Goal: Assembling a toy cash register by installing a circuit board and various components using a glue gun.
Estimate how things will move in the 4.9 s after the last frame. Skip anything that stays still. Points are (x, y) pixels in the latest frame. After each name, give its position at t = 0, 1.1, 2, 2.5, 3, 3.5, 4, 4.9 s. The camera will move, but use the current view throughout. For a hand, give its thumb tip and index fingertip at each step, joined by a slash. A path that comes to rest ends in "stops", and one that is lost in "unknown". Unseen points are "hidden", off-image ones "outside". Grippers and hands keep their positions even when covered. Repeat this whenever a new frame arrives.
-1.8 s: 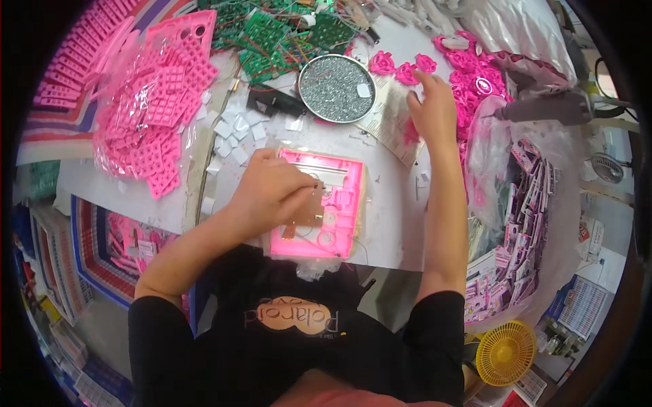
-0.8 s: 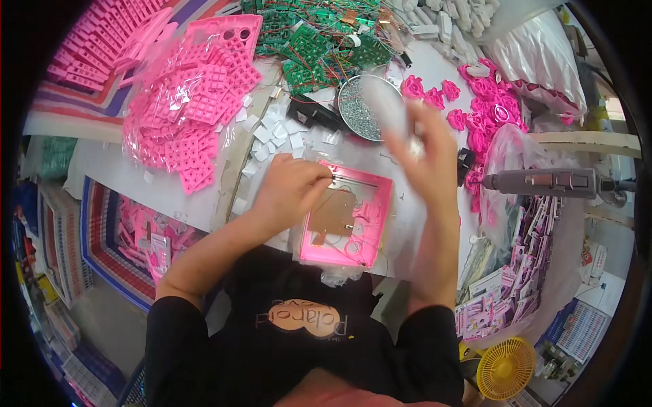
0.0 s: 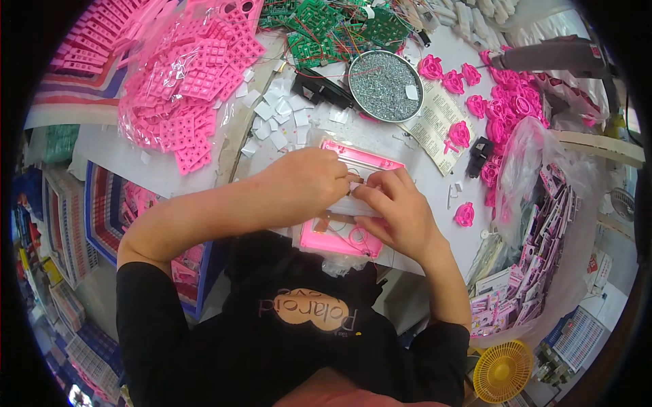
white plastic motor module: (352, 201) (355, 198) (355, 198) (367, 200) (356, 201) (354, 201) (355, 197) (363, 167)
gray electric screwdriver: (550, 58) (560, 168) (519, 174) (494, 283) (480, 257) (469, 255) (490, 188) (581, 98)
left hand: (339, 202)/(343, 189) (386, 94)/(381, 90) (389, 137)/(378, 124) (350, 222)/(359, 213) (334, 214)/(338, 189) (335, 217)/(337, 196) (337, 206)/(337, 186) (334, 202)/(345, 167)
right hand: (365, 221)/(359, 192) (569, 167)/(569, 130) (488, 169)/(495, 134) (449, 305)/(462, 267) (406, 248)/(423, 220) (377, 232)/(395, 213) (367, 234)/(397, 136) (379, 184)/(377, 160)

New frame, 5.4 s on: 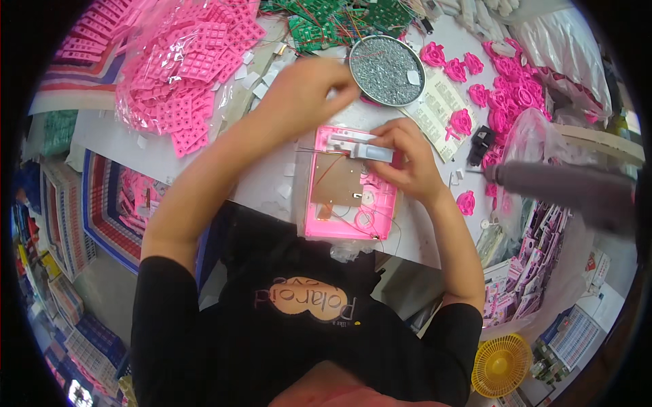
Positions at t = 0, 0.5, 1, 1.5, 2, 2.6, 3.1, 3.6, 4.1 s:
pink toy panel with circuit board: (351, 184) (351, 184) (351, 184) (351, 184) (351, 184) (178, 232) hidden hidden hidden
white plastic motor module: (362, 149) (362, 145) (390, 149) (384, 150) (381, 152) (158, 203) hidden hidden hidden
gray electric screwdriver: (565, 188) (528, 116) (515, 198) (512, 184) (476, 151) (576, 124) stops
pink rose-shaped knob: hidden hidden hidden hidden (488, 95) (473, 91) (370, 200) (372, 194) (366, 198)
left hand: (352, 105)/(352, 93) (388, 70)/(381, 69) (367, 170)/(371, 164) (363, 167)/(371, 148) (357, 167)/(368, 142) (154, 207)/(158, 181) (191, 219)/(190, 200) (349, 232)/(361, 206) (214, 215)/(210, 206)
right hand: (374, 161)/(377, 144) (512, 124)/(495, 20) (467, 189)/(490, 137) (440, 145)/(468, 124) (384, 132)/(402, 118) (488, 92)/(494, 93) (389, 192)/(395, 188) (379, 186)/(381, 182) (405, 197)/(407, 184)

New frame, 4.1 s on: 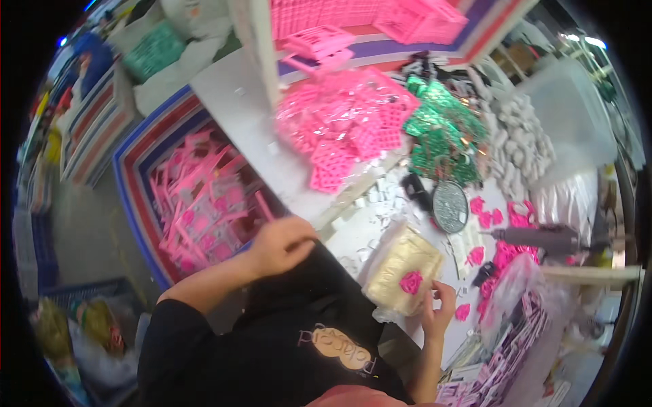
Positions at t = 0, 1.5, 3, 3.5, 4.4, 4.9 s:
pink toy panel with cutouts: hidden (320, 50) (447, 215) (415, 251) (459, 230) (448, 260)
printed cartoon faceplate: hidden hidden hidden hidden (506, 328) (439, 252)
left hand: (313, 243)/(317, 235) (329, 44)/(321, 40) (402, 242)/(418, 232) (402, 248)/(418, 209) (413, 307)/(446, 268) (429, 250)/(433, 231)
right hand: (429, 294)/(434, 284) (410, 300)/(421, 296) (428, 274)/(442, 249) (469, 318)/(472, 308) (510, 349)/(519, 340) (454, 272)/(453, 253)

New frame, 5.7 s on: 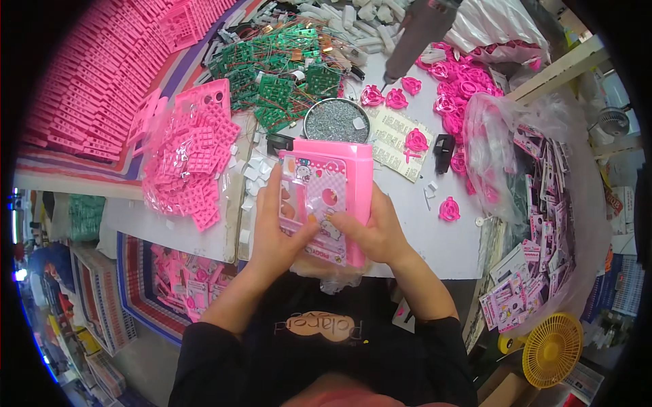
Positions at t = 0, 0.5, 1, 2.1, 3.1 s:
pink toy panel with cutouts: (334, 198) (333, 201) (337, 207) (327, 201) (327, 220)
printed cartoon faceplate: (314, 207) (316, 212) (322, 216) (310, 217) (311, 232)
left hand: (314, 226)/(275, 170) (323, 231)/(276, 178) (332, 236)/(288, 183) (329, 245)/(269, 179) (324, 228)/(285, 172)
right hand: (333, 217)/(335, 177) (332, 231)/(326, 184) (332, 241)/(323, 203) (324, 245)/(322, 198) (314, 264)/(308, 214)

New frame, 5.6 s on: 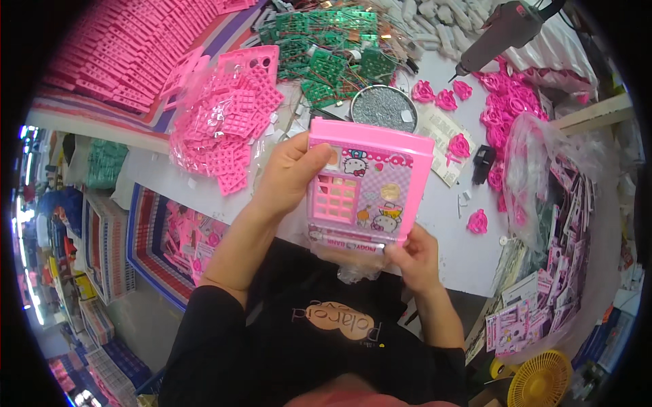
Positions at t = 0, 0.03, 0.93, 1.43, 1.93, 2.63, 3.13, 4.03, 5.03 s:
pink toy panel with cutouts: (367, 185) (366, 184) (364, 214) stops
cardboard box of white discs: hidden hidden hidden (500, 390) outside outside outside outside outside
left hand: (322, 150)/(336, 151) (322, 154)/(336, 151) (346, 254)/(369, 231) (341, 246)/(361, 228) (334, 221)/(355, 209) (329, 196)/(349, 183) (330, 197)/(351, 187) (378, 229)/(402, 226) (374, 236)/(393, 230)
right hand: (388, 246)/(387, 217) (390, 242)/(387, 214) (404, 225)/(410, 195) (465, 256)/(465, 249) outside outside outside (471, 404)/(482, 398) outside

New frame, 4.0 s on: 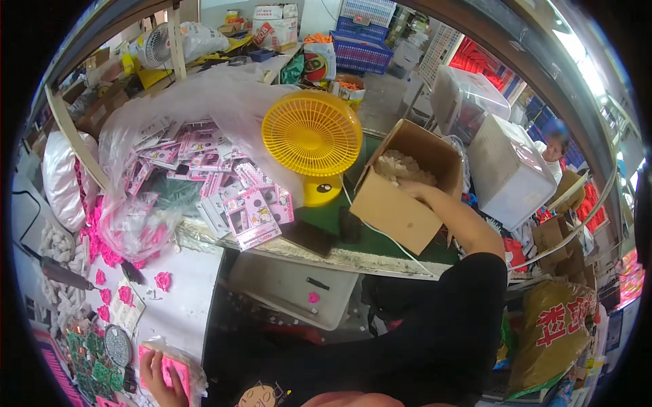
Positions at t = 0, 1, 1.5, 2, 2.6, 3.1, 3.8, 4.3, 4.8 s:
handful of white plastic discs: hidden (428, 155) (209, 160) (147, 329) (139, 330) stops
left hand: (169, 369)/(160, 354) (166, 375)/(159, 363) (216, 352)/(202, 335) (206, 344)/(184, 328) (193, 386)/(176, 375) (179, 393)/(166, 386) (181, 381)/(170, 376) (188, 383)/(178, 376) (188, 384)/(178, 377)
right hand: (387, 200)/(387, 181) (425, 144)/(423, 146) (228, 156)/(223, 138) (164, 323)/(154, 321) (155, 316)/(148, 316) (146, 326)/(141, 322) (167, 361)/(161, 359) (175, 362)/(168, 359) (175, 361)/(167, 358)

